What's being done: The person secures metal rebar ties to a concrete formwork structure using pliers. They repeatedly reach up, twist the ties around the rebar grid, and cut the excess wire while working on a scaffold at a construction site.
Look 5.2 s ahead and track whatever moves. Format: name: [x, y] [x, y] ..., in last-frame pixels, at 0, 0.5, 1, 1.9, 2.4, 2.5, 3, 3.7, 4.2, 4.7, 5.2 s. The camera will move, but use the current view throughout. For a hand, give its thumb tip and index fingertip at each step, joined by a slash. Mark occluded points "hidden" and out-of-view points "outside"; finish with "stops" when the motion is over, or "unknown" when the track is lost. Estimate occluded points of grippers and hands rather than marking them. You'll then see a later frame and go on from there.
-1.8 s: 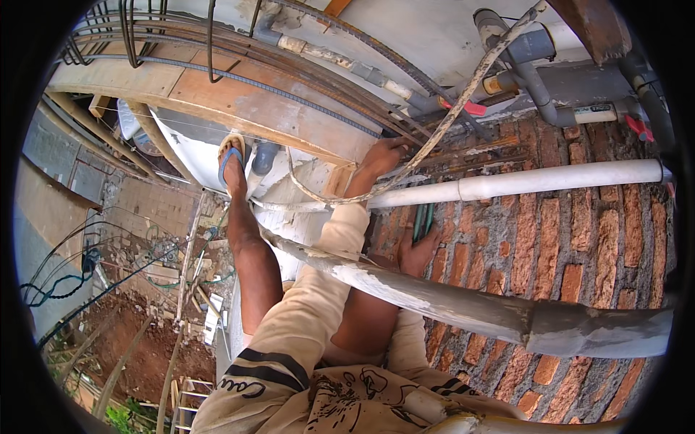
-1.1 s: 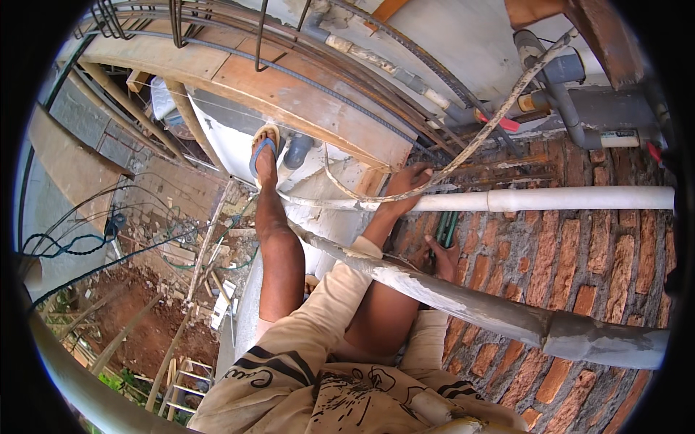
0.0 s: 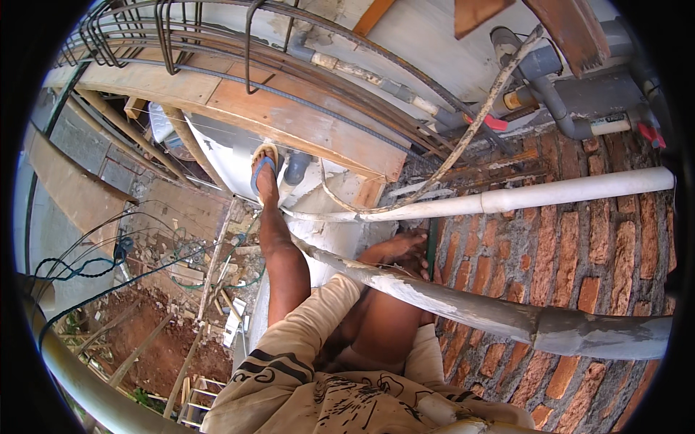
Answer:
green-handled pliers: [432, 250] [411, 253] [405, 246] [392, 234] stops
thin metal tie wire: hidden hidden hidden hidden hidden hidden [395, 255] [422, 259] [467, 226] [468, 224] hidden
left hand: [426, 236]/[428, 236] [418, 248]/[411, 242] [405, 236]/[403, 230] [398, 253]/[398, 248] [397, 257]/[395, 251] [398, 259]/[395, 255] [400, 260]/[397, 258] [403, 247]/[400, 254] [379, 295]/[384, 278] [279, 101]/[305, 97] [323, 82]/[348, 77]
right hand: [436, 266]/[425, 259] [421, 268]/[415, 261] [413, 260]/[410, 250] [395, 243]/[397, 234] [388, 233]/[407, 220] [388, 230]/[412, 216] [401, 232]/[406, 226] [464, 232]/[458, 228] [494, 218]/[492, 213] [488, 216]/[484, 215] [481, 215]/[478, 208]

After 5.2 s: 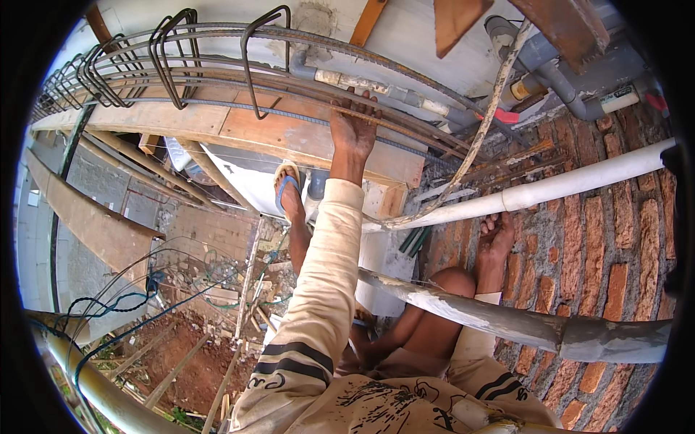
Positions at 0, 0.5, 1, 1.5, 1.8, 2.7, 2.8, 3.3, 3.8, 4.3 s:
left hand: [331, 98]/[354, 88] [330, 99]/[352, 88] [329, 100]/[350, 88] [330, 103]/[349, 89] [329, 107]/[352, 92] [329, 75]/[331, 84] [327, 74]/[329, 83] [328, 81]/[333, 86] [333, 100]/[325, 103] [423, 123]/[428, 123]

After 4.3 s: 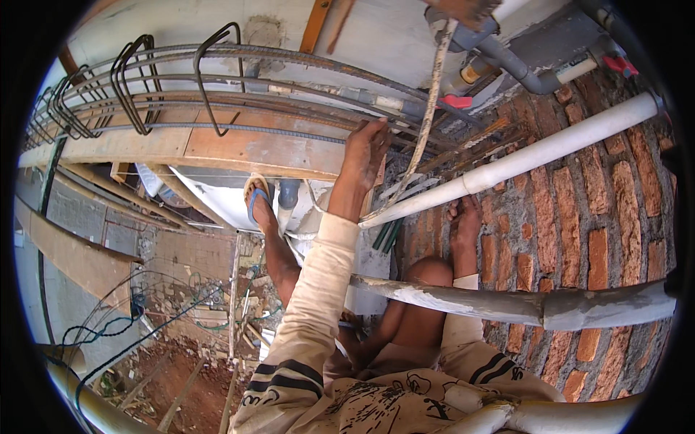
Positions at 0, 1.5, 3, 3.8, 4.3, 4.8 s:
left hand: [377, 120]/[383, 119] [407, 132]/[395, 112] [350, 77]/[378, 70] [400, 87]/[392, 87] [410, 84]/[407, 73] [416, 97]/[411, 91]
right hand: [463, 192]/[461, 188] [460, 173]/[471, 166] [481, 177]/[485, 168] [487, 174]/[486, 162] [500, 159]/[494, 151] [555, 141]/[548, 131]

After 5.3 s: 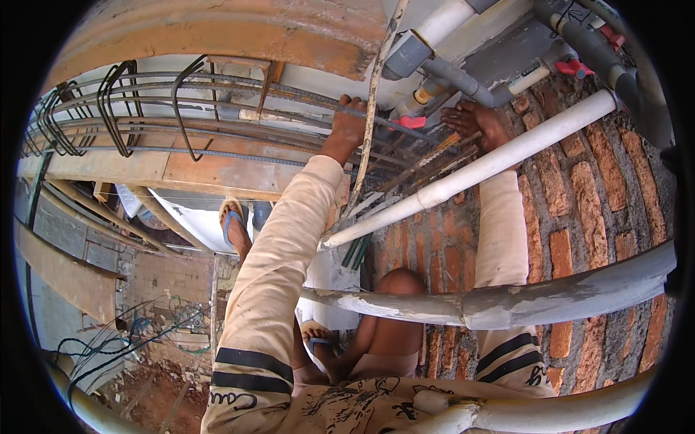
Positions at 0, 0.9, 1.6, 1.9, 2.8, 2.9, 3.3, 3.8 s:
long ribbed steel rebar: [313, 95] [323, 78] [326, 79] [324, 87] [326, 77] stops
left hand: [369, 120]/[370, 113] [382, 104]/[380, 101] [387, 100]/[386, 96] stops
right hand: [467, 97]/[455, 95] [438, 116]/[440, 123] [457, 106]/[448, 108] [454, 110]/[447, 113] [455, 107]/[456, 103] [455, 107]/[457, 103] [439, 111]/[437, 104] [438, 114]/[436, 109]

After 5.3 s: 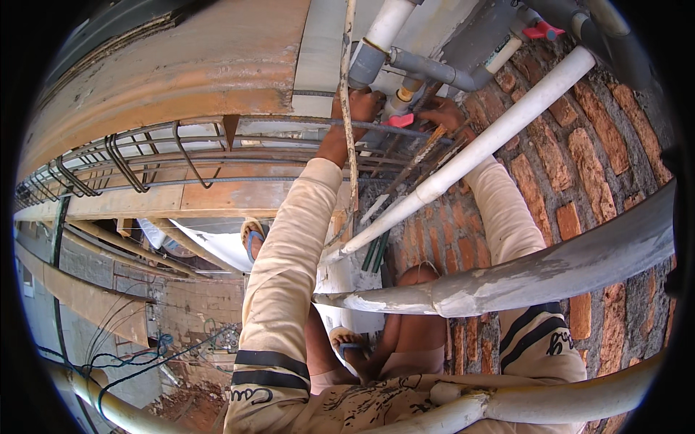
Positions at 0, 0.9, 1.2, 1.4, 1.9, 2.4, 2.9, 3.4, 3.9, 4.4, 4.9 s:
right hand: [418, 115]/[414, 107] [433, 115]/[435, 106] [430, 115]/[432, 108] [432, 112]/[435, 109] [431, 107]/[433, 108] [431, 108]/[433, 104] [435, 114]/[438, 109] [432, 108]/[436, 117] [478, 161]/[478, 149] [422, 221]/[423, 209] [392, 254]/[403, 240]

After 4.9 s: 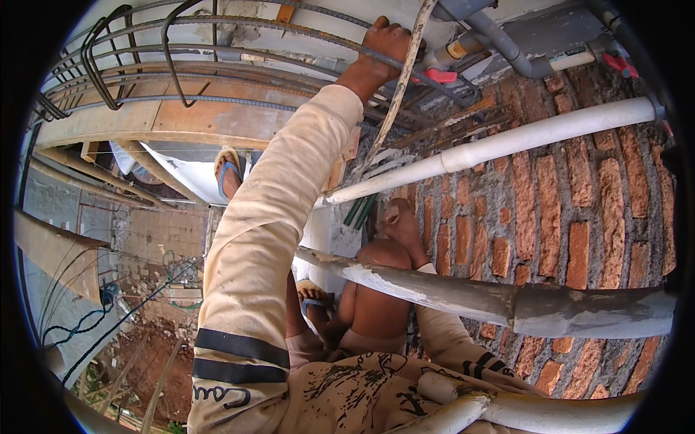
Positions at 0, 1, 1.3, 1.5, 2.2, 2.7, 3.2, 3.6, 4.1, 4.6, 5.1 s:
green-handled pliers: [361, 212] [438, 232] [517, 200] [545, 177] [510, 89] [515, 87] [511, 93] stops
left hand: [412, 50]/[413, 47] [411, 51]/[425, 43] [412, 52]/[432, 38] [412, 51]/[431, 41] [413, 53]/[424, 45] stops
right hand: [379, 214]/[392, 201] [435, 232]/[442, 211] [497, 232]/[514, 201] [536, 207]/[547, 172] [529, 110]/[517, 84] [543, 111]/[523, 91] [536, 115]/[520, 103] [534, 112]/[520, 107] [524, 110]/[511, 103] [522, 110]/[508, 99] [530, 117]/[520, 89]

